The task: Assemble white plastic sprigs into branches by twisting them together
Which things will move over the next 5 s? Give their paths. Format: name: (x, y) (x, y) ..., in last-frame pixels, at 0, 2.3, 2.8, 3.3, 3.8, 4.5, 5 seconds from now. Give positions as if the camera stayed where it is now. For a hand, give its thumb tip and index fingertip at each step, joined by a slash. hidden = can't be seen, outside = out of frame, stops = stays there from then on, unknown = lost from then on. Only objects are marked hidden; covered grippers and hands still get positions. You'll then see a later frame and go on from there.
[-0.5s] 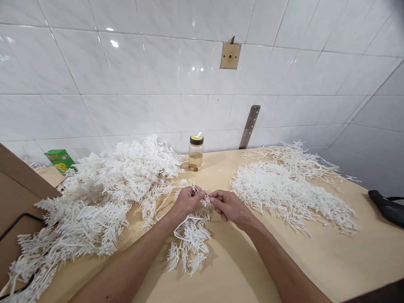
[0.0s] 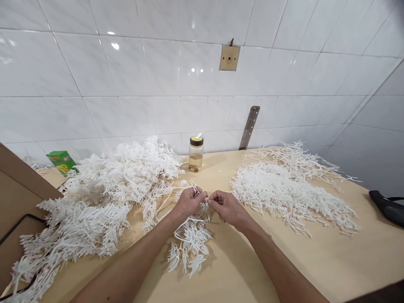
right hand: (209, 200)/(210, 205) (211, 195)/(210, 199) (209, 194)/(210, 201) (208, 192)/(212, 204) (205, 198)/(211, 207) (211, 201)/(211, 204) (242, 182)/(243, 182)

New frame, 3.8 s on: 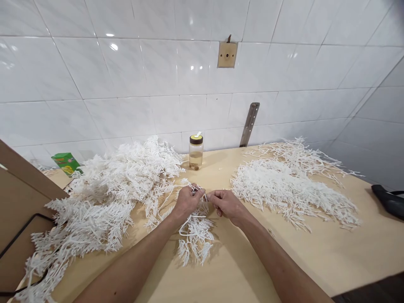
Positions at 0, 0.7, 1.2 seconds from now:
right hand: (205, 195)/(211, 204) (212, 198)/(211, 201) (242, 179)/(243, 179)

